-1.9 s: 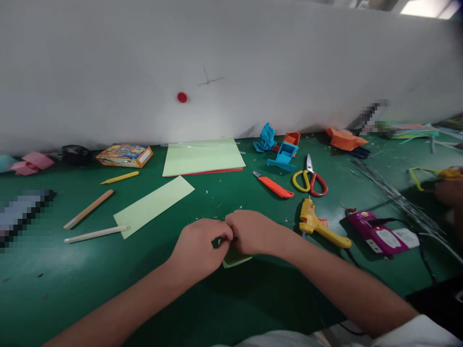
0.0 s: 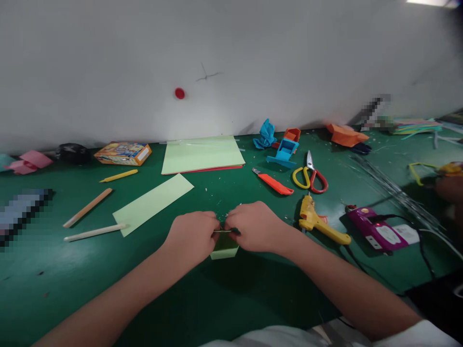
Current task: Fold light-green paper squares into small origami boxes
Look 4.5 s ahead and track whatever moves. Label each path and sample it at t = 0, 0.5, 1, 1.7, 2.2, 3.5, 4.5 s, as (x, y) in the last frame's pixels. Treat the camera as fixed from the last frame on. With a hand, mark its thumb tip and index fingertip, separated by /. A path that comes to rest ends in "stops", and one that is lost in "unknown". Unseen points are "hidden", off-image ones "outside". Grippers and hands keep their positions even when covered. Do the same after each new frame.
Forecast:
light-green origami box: (225, 244) (218, 224) (216, 229) (211, 231) (207, 227) (212, 222) (212, 226)
left hand: (211, 233)/(212, 240) (205, 216)/(205, 226) (205, 216)/(200, 231) (206, 229)/(211, 233) (209, 223)/(216, 207) (210, 210)/(221, 208) (210, 212)/(219, 210)
right hand: (233, 232)/(232, 236) (222, 240)/(214, 199) (223, 240)/(213, 210) (224, 236)/(214, 215) (222, 236)/(213, 215) (226, 231)/(216, 205) (222, 223)/(215, 212)

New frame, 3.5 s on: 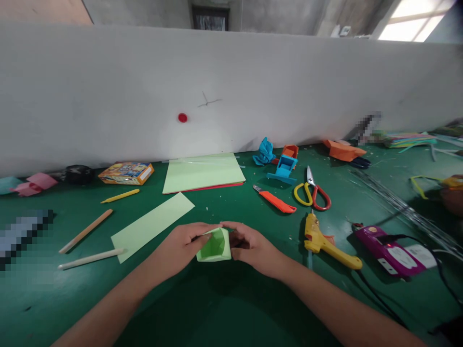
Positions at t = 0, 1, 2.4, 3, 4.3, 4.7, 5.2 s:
light-green origami box: (214, 246) (214, 251) (204, 246) (207, 258) (145, 223) (150, 216) (150, 216)
left hand: (212, 233)/(223, 229) (213, 235)/(222, 232) (192, 234)/(197, 224) (190, 261)/(206, 240) (142, 214)/(142, 205) (163, 227)/(143, 196) (154, 228)/(131, 205)
right hand: (229, 256)/(219, 226) (224, 247)/(218, 234) (227, 249)/(219, 238) (226, 253)/(217, 238) (227, 251)/(217, 241) stops

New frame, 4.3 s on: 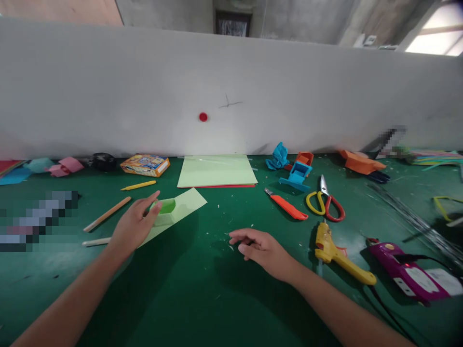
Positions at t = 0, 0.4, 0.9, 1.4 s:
left hand: (160, 202)/(160, 194) (177, 217)/(162, 186) (169, 218)/(150, 193) (160, 222)/(153, 219)

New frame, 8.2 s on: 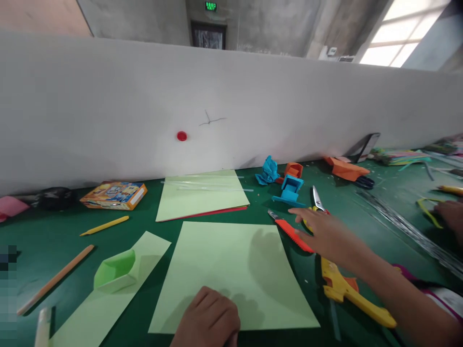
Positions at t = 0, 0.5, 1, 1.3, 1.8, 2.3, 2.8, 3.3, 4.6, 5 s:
light-green paper sheet: (231, 273) (227, 275) (223, 277) (224, 281) (233, 300) (245, 305) (232, 293) (226, 286) (235, 274) (235, 274)
orange utility knife: (292, 234) (276, 211) (285, 214) stops
right hand: (297, 230)/(287, 214) (281, 213)/(270, 210) (287, 295)/(266, 272) outside outside (331, 322)/(324, 335) (258, 280)/(246, 280) (244, 259)/(230, 252) (238, 286)/(226, 261) (237, 286)/(226, 261)

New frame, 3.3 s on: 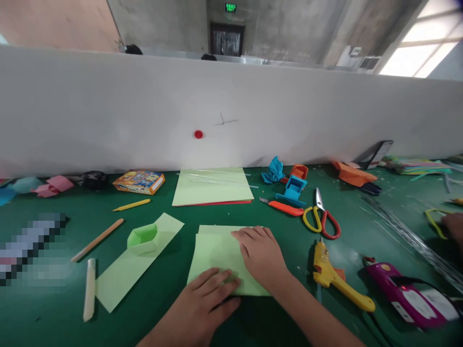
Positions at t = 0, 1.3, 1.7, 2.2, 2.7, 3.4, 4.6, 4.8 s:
light-green paper sheet: (228, 259) (236, 253) stops
left hand: (218, 306)/(242, 302) (229, 287)/(244, 271) (231, 287)/(243, 271) (232, 289)/(242, 272) (231, 288)/(243, 271) stops
right hand: (244, 241)/(233, 235) (237, 262)/(229, 243) stops

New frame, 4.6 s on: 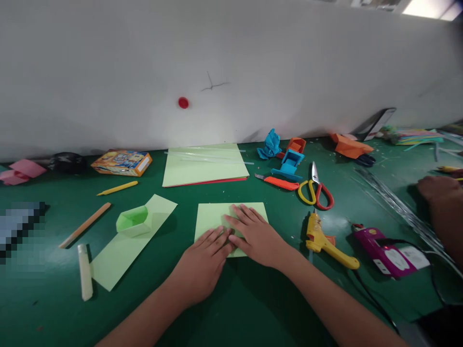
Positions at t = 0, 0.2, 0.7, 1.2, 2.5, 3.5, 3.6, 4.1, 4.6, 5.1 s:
left hand: (224, 258)/(236, 245) (223, 258)/(236, 245) (224, 259)/(236, 246) (225, 259)/(236, 246) (210, 296)/(213, 257) (202, 257)/(214, 234) (203, 258)/(214, 228) (202, 265)/(214, 227) unknown

